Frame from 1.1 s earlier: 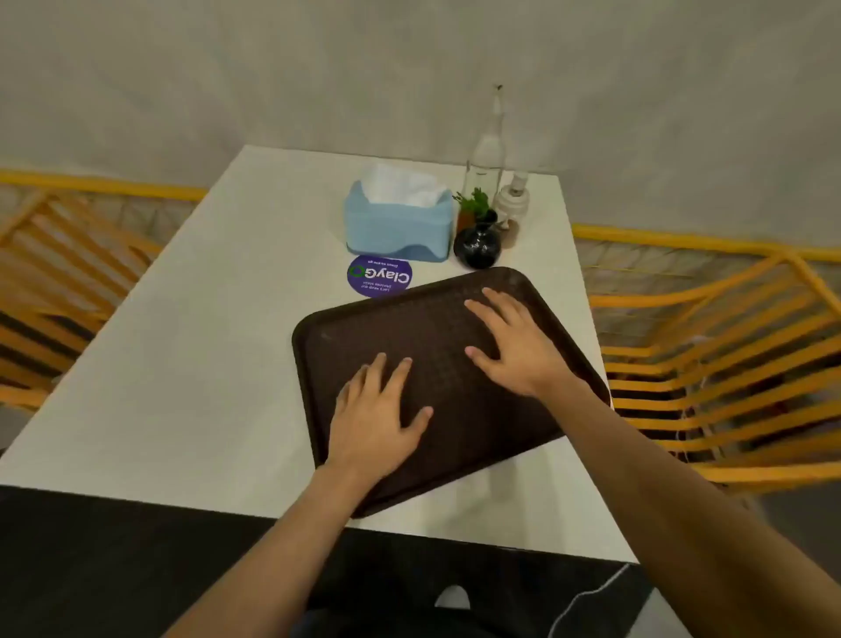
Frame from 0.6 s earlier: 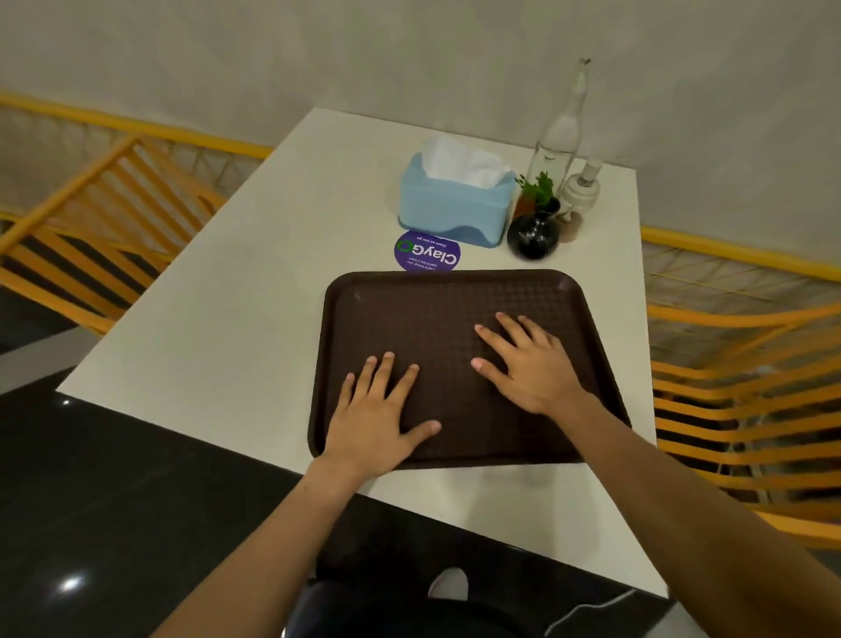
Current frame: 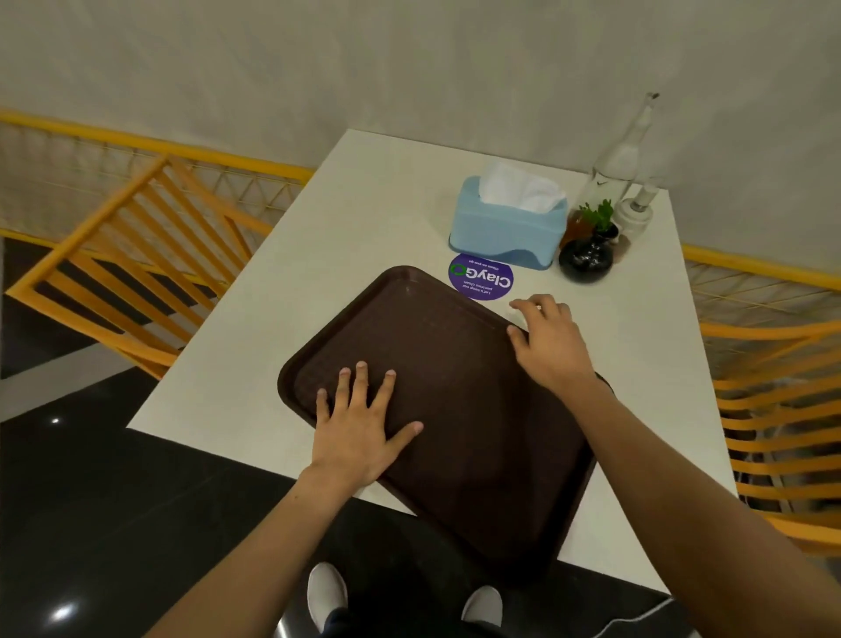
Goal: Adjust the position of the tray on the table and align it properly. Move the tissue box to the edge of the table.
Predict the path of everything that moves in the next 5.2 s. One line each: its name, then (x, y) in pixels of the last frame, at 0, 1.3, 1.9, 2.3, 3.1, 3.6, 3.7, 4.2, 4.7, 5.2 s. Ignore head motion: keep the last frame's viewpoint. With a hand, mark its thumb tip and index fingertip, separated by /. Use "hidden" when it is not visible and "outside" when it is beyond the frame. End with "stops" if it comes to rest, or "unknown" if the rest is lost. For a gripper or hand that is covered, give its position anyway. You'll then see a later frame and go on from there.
dark brown plastic tray: (447, 414) (393, 361) (366, 344) (369, 333) (372, 336) (371, 338) (371, 339) (373, 306) stops
left hand: (419, 419)/(388, 367) (270, 347)/(269, 320) (256, 302)/(257, 279) (265, 290)/(258, 261) (263, 309)/(252, 269) (261, 308)/(250, 269) (262, 308)/(252, 269) (281, 285)/(276, 246) (443, 231)/(423, 194) (488, 215)/(469, 193)
right hand: (512, 328)/(516, 305) (444, 340)/(461, 334) (405, 320)/(442, 297) (392, 311)/(430, 290) (387, 328)/(425, 304) (395, 331)/(419, 310) (394, 332)/(419, 310) (411, 313)/(442, 295) (519, 261)/(549, 241) (534, 247)/(568, 228)

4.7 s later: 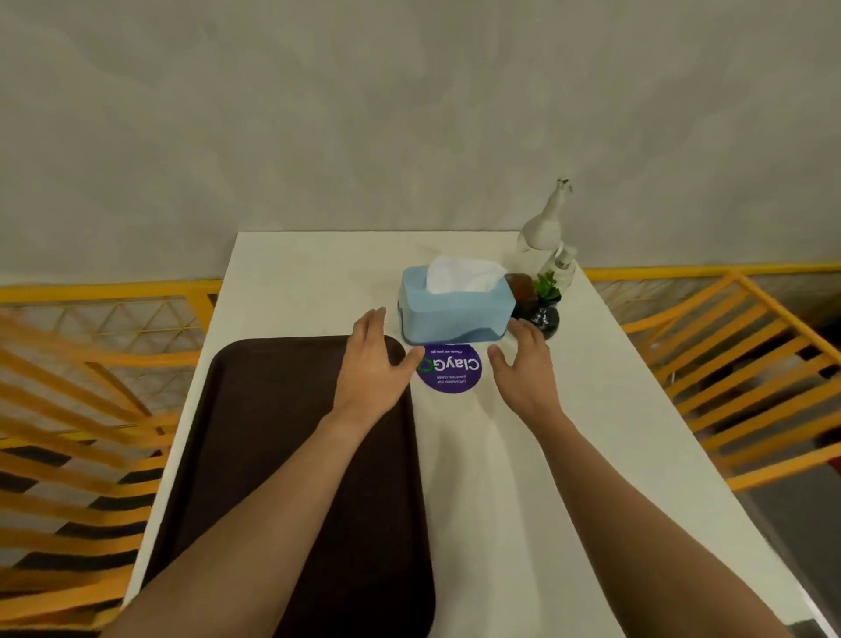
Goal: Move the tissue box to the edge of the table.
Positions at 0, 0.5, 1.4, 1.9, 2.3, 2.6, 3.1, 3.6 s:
light blue tissue box: (456, 304) (459, 301) (365, 263) (307, 245) (286, 236) (283, 232) stops
left hand: (420, 346)/(379, 309) (446, 309)/(416, 289) (339, 265)/(309, 249) (275, 248)/(249, 232) (252, 249)/(226, 222) (252, 245)/(234, 233) stops
right hand: (493, 349)/(511, 321) (493, 325)/(515, 299) (405, 268)/(414, 258) (341, 251)/(356, 241) (313, 248)/(329, 232) (310, 243)/(328, 226) stops

